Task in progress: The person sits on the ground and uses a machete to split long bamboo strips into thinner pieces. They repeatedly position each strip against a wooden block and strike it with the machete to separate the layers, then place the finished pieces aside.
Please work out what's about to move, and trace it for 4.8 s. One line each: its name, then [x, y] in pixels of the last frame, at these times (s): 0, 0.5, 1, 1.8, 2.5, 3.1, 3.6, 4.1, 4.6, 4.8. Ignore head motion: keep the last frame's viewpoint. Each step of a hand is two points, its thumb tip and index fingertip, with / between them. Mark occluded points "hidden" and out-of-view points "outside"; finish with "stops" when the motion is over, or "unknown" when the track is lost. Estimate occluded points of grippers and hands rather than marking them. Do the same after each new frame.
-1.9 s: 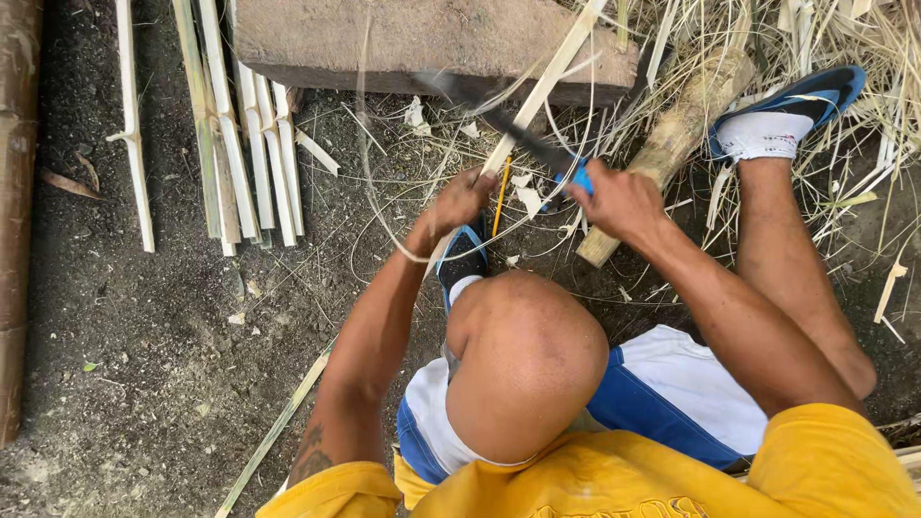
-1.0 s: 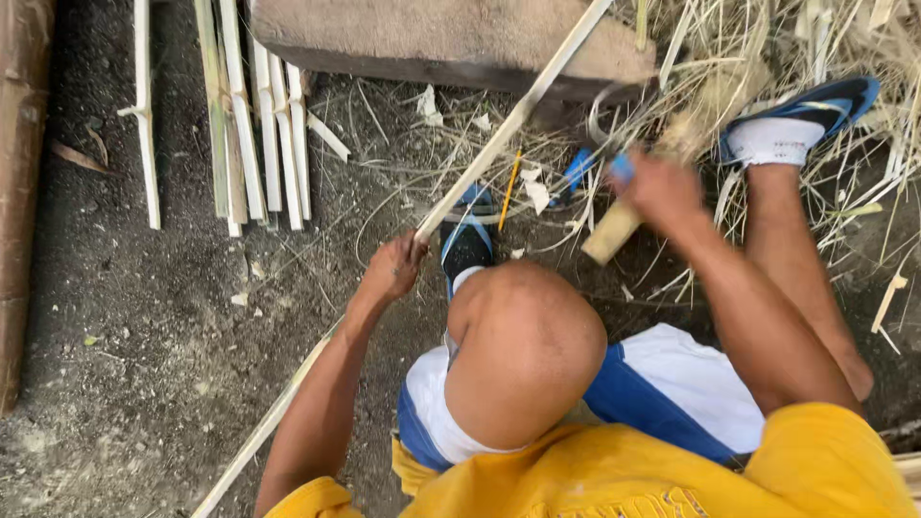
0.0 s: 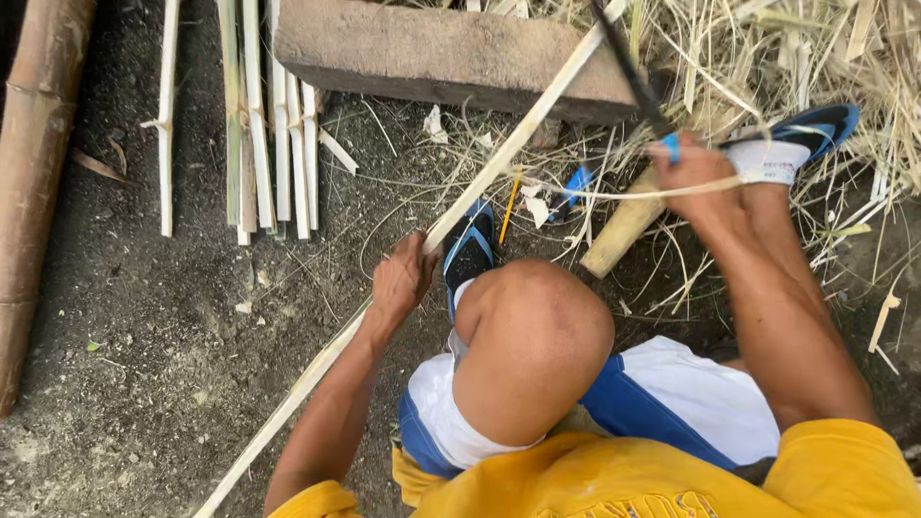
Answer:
machete with blue handle: [636, 83] [503, 218] [489, 217] [513, 178] [557, 119] [622, 93] [462, 153] [429, 145] [514, 153] [563, 168]
long bamboo strip: [417, 256] [413, 253] [425, 249] [418, 252] [403, 263] [373, 286] [268, 406] [236, 475] stops
thin curled bamboo shaving: hidden hidden hidden hidden [695, 210] [689, 203] [645, 173] [594, 163] [398, 101] [417, 91]
left hand: [434, 252]/[419, 247] [428, 241]/[410, 247] [442, 228]/[430, 234] [438, 231]/[439, 239] [450, 213]/[441, 213] [430, 226]/[414, 208] [374, 269]/[367, 252] [471, 206]/[489, 220] [373, 141]/[378, 140] [390, 145]/[397, 138]
right hand: [653, 156]/[671, 159] [595, 199]/[615, 206] [562, 242]/[585, 228] [566, 217]/[594, 215] [591, 192]/[617, 199] [647, 170]/[675, 167] [525, 200]/[542, 181] [483, 168]/[498, 146] [557, 210]/[574, 209] [574, 213]/[583, 207]

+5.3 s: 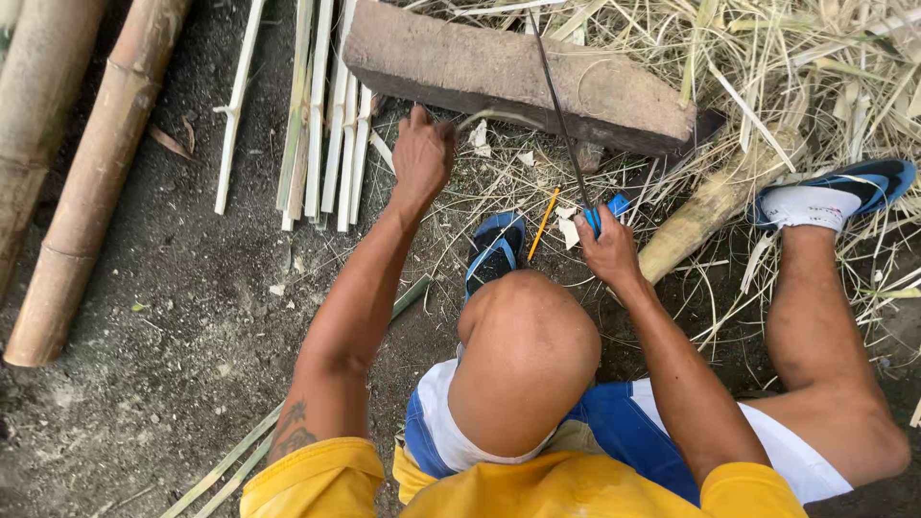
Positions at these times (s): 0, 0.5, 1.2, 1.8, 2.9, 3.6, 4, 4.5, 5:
machete with blue handle: [566, 132] [637, 176] [464, 115] [408, 120] [660, 155] [541, 161] [590, 132] [590, 129] [623, 83]
long pale bamboo strip: [351, 127] [351, 127] [351, 127] [336, 86] [623, 118] [629, 132] [619, 151] [606, 163] [566, 180]
left hand: [457, 127]/[453, 138] [714, 42]/outside [372, 186]/[368, 177] [358, 177]/[343, 158] [556, 197]/[559, 201] [547, 211]/[550, 226] [547, 217]/[550, 229] [539, 221]/[538, 238] [494, 245]/[497, 262]
right hand: [577, 218]/[590, 226] [627, 243]/[641, 252] [500, 174]/[514, 188] [442, 173]/[466, 175] [657, 237]/[676, 223] [591, 239]/[611, 234] [618, 216]/[637, 221] [606, 216]/[630, 218] [646, 185]/[677, 181]

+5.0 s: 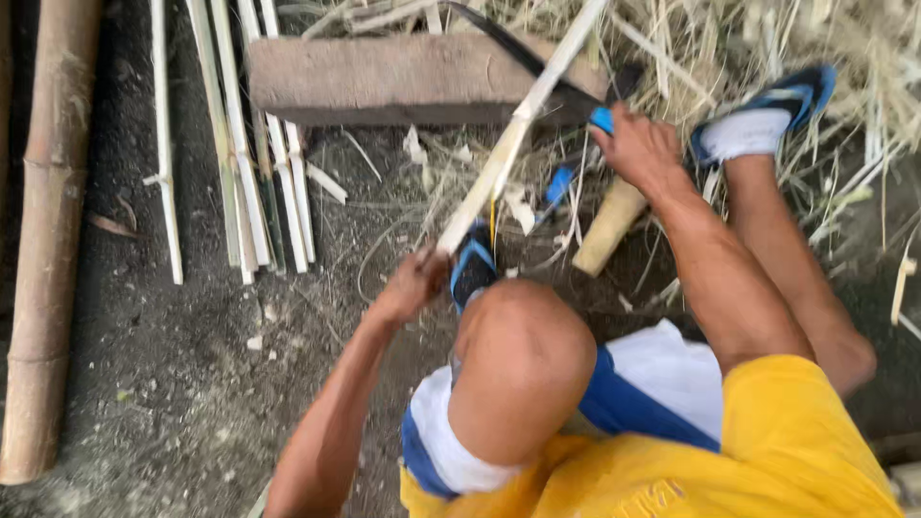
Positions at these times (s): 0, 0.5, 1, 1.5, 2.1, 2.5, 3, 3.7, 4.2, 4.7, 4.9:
machete with blue handle: [535, 68] [499, 129] [509, 109] [483, 181] [516, 130] [534, 85] [472, 156] [578, 70] [488, 141] [532, 80] [459, 202]
long pale bamboo strip: [492, 170] [463, 194] [462, 197] [448, 228] [451, 236] [446, 227] [427, 255] [476, 204] [439, 241] [417, 255] [434, 260]
left hand: [450, 246]/[458, 262] [439, 250]/[420, 234] [484, 197]/[466, 186] [446, 217]/[449, 227] [441, 254]/[434, 247] [444, 249]/[430, 239] [438, 245]/[425, 241] [510, 202]/[485, 169] [456, 225]/[444, 225] [422, 268]/[406, 260] [429, 268]/[418, 265]
right hand: [580, 159]/[610, 149] [559, 157]/[588, 150] [546, 174]/[572, 172] [533, 210]/[557, 198] [545, 189]/[569, 185] [566, 155]/[592, 157] [531, 192]/[555, 186] [614, 135]/[636, 112] [562, 179]/[588, 169] [567, 163]/[595, 151] [557, 185]/[579, 171]

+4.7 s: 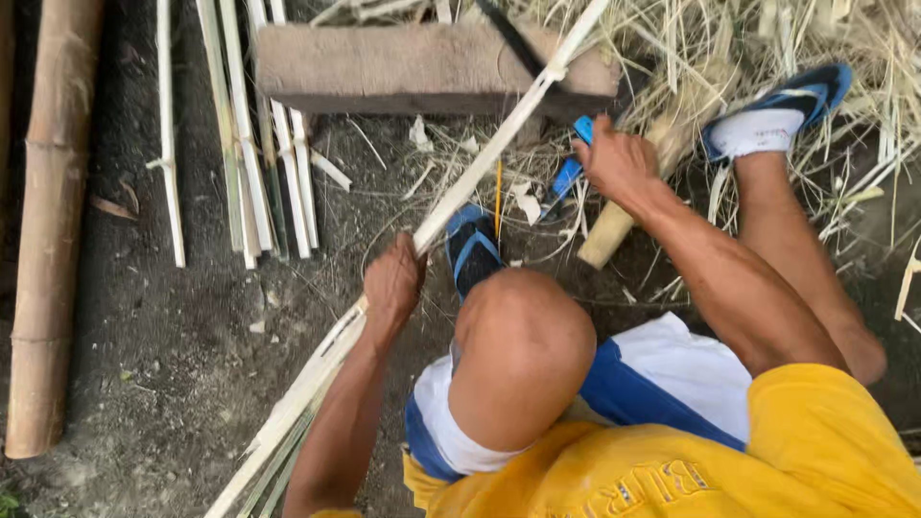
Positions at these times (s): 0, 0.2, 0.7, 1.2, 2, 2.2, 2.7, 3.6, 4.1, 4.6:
machete with blue handle: [535, 66] [460, 193] [574, 68] [475, 165] [564, 88] [646, 47] [662, 77] [476, 112] [528, 116] [542, 135]
long pale bamboo strip: [417, 248] [434, 252] [460, 249] [466, 261] [449, 242] [453, 269] [492, 177] stops
flat white bamboo offcut: hidden hidden hidden hidden hidden [561, 178] [517, 20] outside stops
long bamboo sliver with frayed end: hidden hidden hidden [288, 411] [288, 411] [271, 448] [334, 274] [341, 265] [422, 7] outside
left hand: [422, 260]/[406, 253] [429, 261]/[418, 257] [488, 214]/[477, 211] [488, 218]/[488, 236] [428, 279]/[433, 300] [447, 279]/[455, 290] [467, 135]/[456, 111] [407, 162]/[393, 133] [458, 55]/[476, 47] [469, 63]/[447, 46]
right hand: [571, 153]/[599, 140] [560, 175]/[583, 161] [604, 141]/[631, 137] [558, 179]/[585, 173] [596, 140]/[612, 129] [654, 105]/[669, 111] [624, 167]/[622, 175] [513, 168]/[522, 163] [558, 199]/[565, 210] [566, 211]/[578, 223]

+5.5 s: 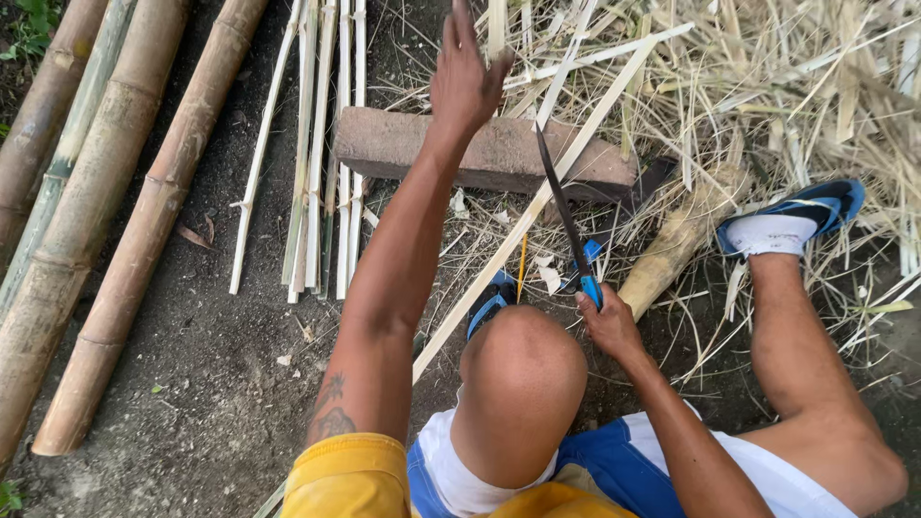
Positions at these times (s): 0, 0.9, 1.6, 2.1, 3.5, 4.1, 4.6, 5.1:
machete with blue handle: [564, 213] [561, 186] [499, 249] [511, 240] [607, 169] [574, 200] [544, 235] [621, 155]
long pale bamboo strip: [530, 213] [464, 275] [450, 293] [435, 318] [425, 346] [418, 346] [420, 339] [425, 321]
left hand: [508, 53]/[464, 6] [478, 269]/[472, 271] [454, 282]/[452, 286] [458, 297]/[451, 301] [461, 313]/[456, 317] [470, 296]/[461, 288] [466, 295]/[458, 299] [444, 305]/[441, 301]
right hand: [577, 293]/[586, 303] [586, 256]/[605, 258] [566, 263]/[592, 248] [559, 275]/[584, 273] [619, 232]/[647, 233] [597, 262]/[617, 264] [572, 278]/[598, 279] [639, 217]/[661, 222]

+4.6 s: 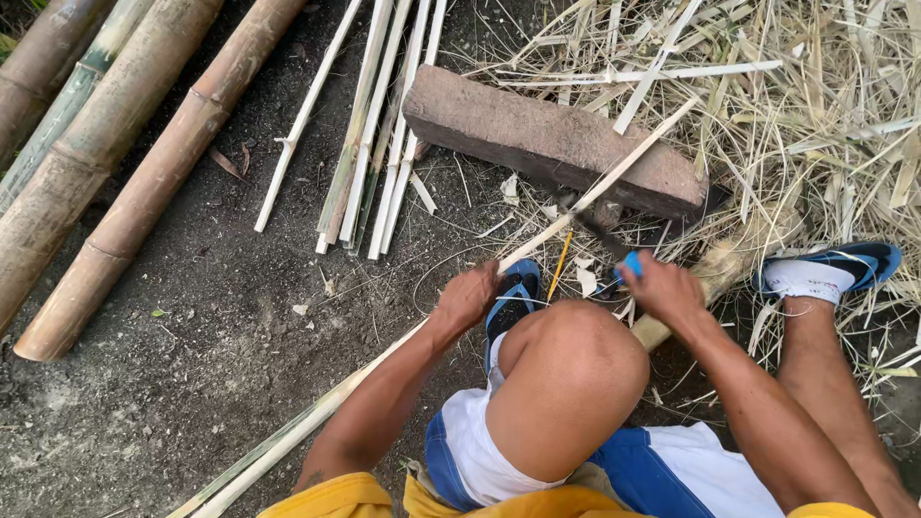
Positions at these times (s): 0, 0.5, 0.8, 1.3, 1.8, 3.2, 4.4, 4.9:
machete with blue handle: [590, 227] [684, 163] [582, 202] [654, 165] [656, 183] [567, 242] [577, 225] [546, 238]
long pale bamboo strip: [453, 305] [461, 289] [483, 280] [435, 290] [414, 302] [567, 220] [526, 245] [519, 257]
left hand: [504, 271]/[493, 274] [480, 277]/[475, 274] [509, 263]/[500, 273] [496, 276]/[491, 255] [525, 219]/[532, 218] [535, 258]/[532, 266] [492, 281]/[487, 292] [517, 263]/[510, 271]
right hand: [611, 274]/[634, 280] [690, 226]/[706, 235] [606, 266]/[628, 272] [675, 229]/[702, 238] [669, 246]/[690, 257] [615, 285]/[638, 283] [647, 253]/[671, 254] [589, 291]/[614, 287]

